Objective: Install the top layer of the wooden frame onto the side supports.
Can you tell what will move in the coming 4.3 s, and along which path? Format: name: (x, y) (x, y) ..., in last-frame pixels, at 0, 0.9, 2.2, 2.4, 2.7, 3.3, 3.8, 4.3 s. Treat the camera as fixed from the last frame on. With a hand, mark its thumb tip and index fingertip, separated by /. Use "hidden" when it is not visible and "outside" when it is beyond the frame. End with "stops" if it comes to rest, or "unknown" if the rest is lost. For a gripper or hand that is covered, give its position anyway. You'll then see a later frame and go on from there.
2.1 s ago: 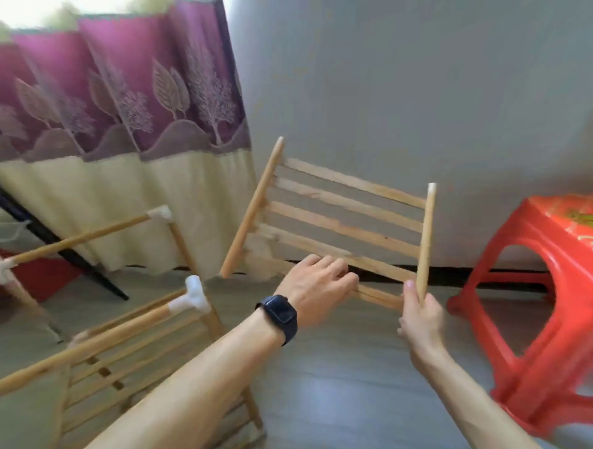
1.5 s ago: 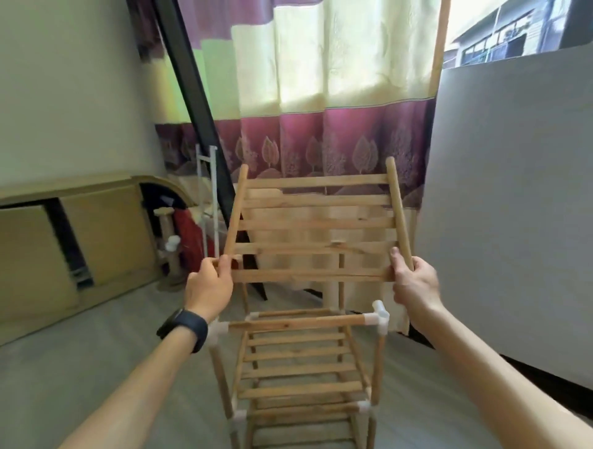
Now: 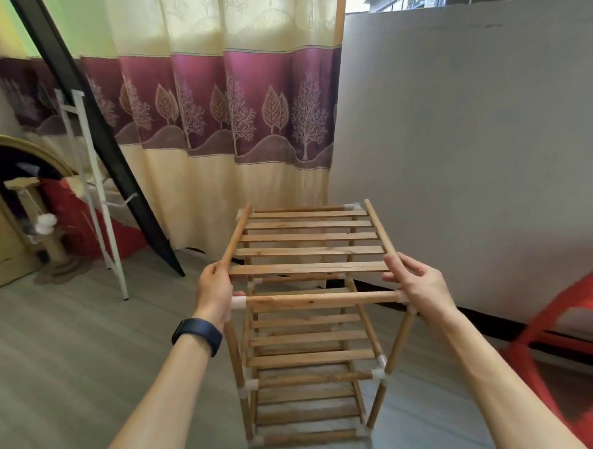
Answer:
left hand: (218, 260)/(229, 259) (228, 267)/(240, 270) (231, 275)/(238, 291) (224, 271)/(237, 290) (229, 269)/(239, 287) (229, 268)/(238, 296) (271, 280)/(266, 268) (274, 281)/(261, 284)
right hand: (390, 255)/(391, 250) (398, 258)/(393, 244) (407, 266)/(395, 259) (405, 262)/(392, 259) (391, 261)/(394, 257) (394, 261)/(394, 255) (394, 264)/(394, 255) (392, 260)/(385, 255)

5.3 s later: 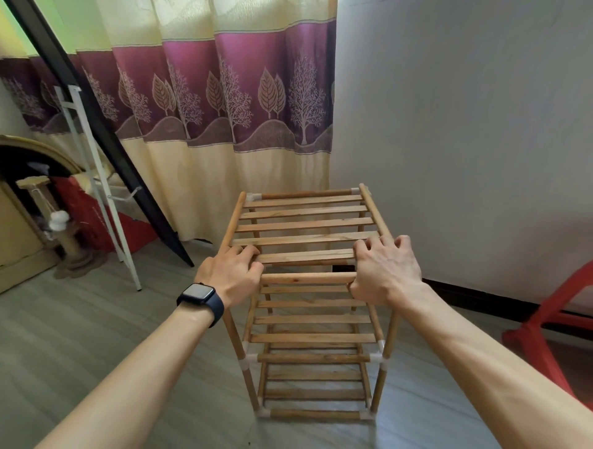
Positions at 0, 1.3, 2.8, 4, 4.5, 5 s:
slatted wooden shelf panel: (306, 231) (308, 235) (333, 233) (334, 238) (341, 240) (353, 240)
wooden rack frame with white joints: (313, 319) (313, 319) (331, 315) (329, 320) (332, 323) (344, 327)
left hand: (258, 256)/(260, 254) (264, 262)/(259, 267) (354, 312)/(339, 297) (351, 310)/(335, 300) (259, 241)/(247, 230) (251, 248)/(266, 261)
right hand: (356, 274)/(359, 255) (362, 275)/(360, 256) (350, 273)/(346, 264) (362, 270)/(359, 271) (393, 257)/(388, 257) (339, 262)/(344, 270)

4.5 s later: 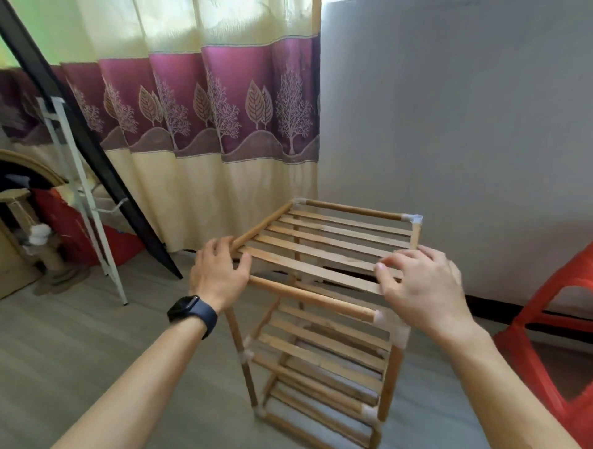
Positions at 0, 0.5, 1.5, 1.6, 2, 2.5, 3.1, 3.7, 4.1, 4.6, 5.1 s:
slatted wooden shelf panel: (329, 248) (342, 248) (348, 251) (347, 251) (342, 248) (340, 246) (341, 245) (341, 246) (339, 241) (333, 235) (333, 235)
wooden rack frame with white joints: (322, 331) (335, 335) (343, 341) (342, 343) (343, 340) (343, 337) (343, 335) (341, 335) (339, 327) (340, 312) (340, 312)
left hand: (248, 252)/(236, 240) (240, 259)/(255, 271) (259, 272)/(245, 267) (293, 287)/(273, 257) (292, 299)/(293, 269) (286, 289)/(289, 271) (288, 287)/(286, 274) (312, 265)/(294, 246) (310, 265)/(300, 241) (344, 302)/(344, 269) (406, 373)/(393, 346)
right hand: (380, 264)/(375, 264) (328, 271)/(334, 278) (345, 276)/(349, 279) (340, 282)/(347, 280) (398, 302)/(395, 271) (404, 292)/(403, 281) (412, 291)/(409, 284) (380, 276)/(381, 254) (358, 268)/(357, 245) (403, 277)/(402, 257) outside

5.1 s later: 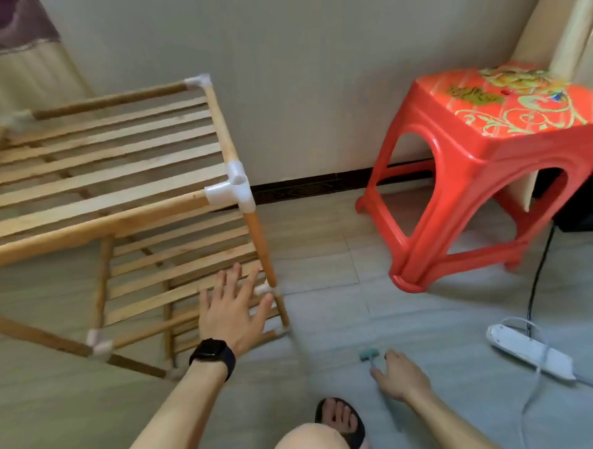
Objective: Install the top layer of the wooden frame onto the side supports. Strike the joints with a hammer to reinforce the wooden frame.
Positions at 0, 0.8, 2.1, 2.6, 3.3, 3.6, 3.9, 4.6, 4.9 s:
slatted wooden shelf panel: (111, 162) (116, 158) (317, 237) (308, 247) stops
wooden rack frame with white joints: (167, 259) (159, 268) (154, 319) (103, 359) stops
small teal hammer: (378, 375) (251, 192) (357, 264) (378, 269) (352, 286) (351, 272) (364, 281) (359, 288) (354, 285)
left hand: (270, 292)/(256, 267) (123, 340)/(87, 354) (208, 298)/(204, 291) (236, 318)/(223, 295) (290, 304)/(271, 267) (292, 304)/(270, 266) stops
right hand: (371, 366)/(387, 358) (249, 199)/(250, 196) (354, 270)/(347, 267) (373, 275)/(369, 280) (367, 298)/(368, 312) (369, 278)/(359, 303) (368, 298)/(371, 310) (373, 306)/(380, 312) (371, 302)/(374, 309)

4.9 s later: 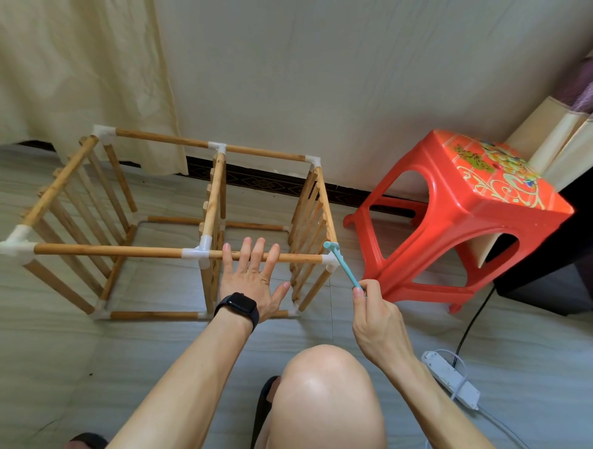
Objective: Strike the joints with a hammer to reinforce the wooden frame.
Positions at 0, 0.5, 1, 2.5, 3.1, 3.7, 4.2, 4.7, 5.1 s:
small teal hammer: (347, 271) (373, 253) (395, 246) (345, 205) (358, 174) (363, 228) (339, 187) (306, 255) (271, 267)
left hand: (289, 277)/(275, 238) (287, 277)/(274, 238) (288, 279)/(274, 238) (224, 252)/(209, 209) (225, 254)/(209, 210) (225, 257)/(212, 209) (252, 248)/(226, 202) (245, 229)/(239, 205) (207, 255)/(204, 232)
right hand: (359, 288)/(358, 295) (370, 277)/(369, 287) (385, 281)/(378, 290) (359, 209)/(360, 222) (357, 197)/(354, 209) (360, 238)/(338, 249) (348, 202)/(332, 220) (323, 275)/(318, 294) (289, 278)/(299, 300)

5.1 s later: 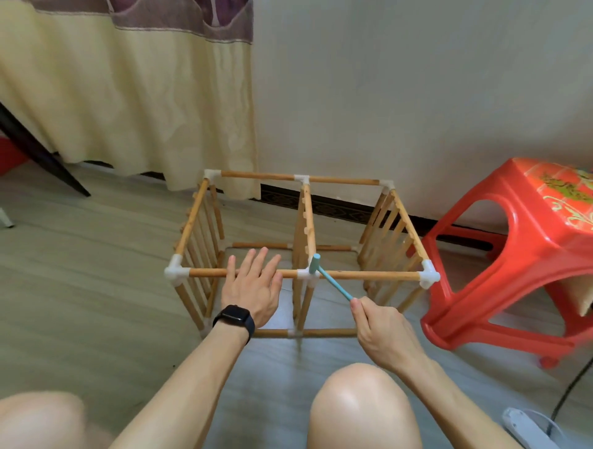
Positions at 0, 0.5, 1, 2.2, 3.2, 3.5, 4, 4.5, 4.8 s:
small teal hammer: (336, 285) (361, 254) (352, 244) (349, 257) (314, 217) (316, 217) (337, 218) (384, 255) (386, 248)
left hand: (279, 270)/(277, 250) (279, 269)/(278, 249) (278, 270)/(277, 250) (305, 252)/(289, 228) (309, 264)/(298, 234) (310, 264)/(298, 234) (311, 258)/(301, 228) (343, 237)/(333, 214) (350, 234)/(339, 211)
right hand: (354, 297)/(363, 321) (362, 286)/(358, 308) (369, 273)/(364, 304) (362, 273)/(360, 293) (328, 218)/(331, 232) (328, 217)/(331, 232) (344, 232)/(343, 252) (394, 278)/(389, 296) (394, 268)/(391, 288)

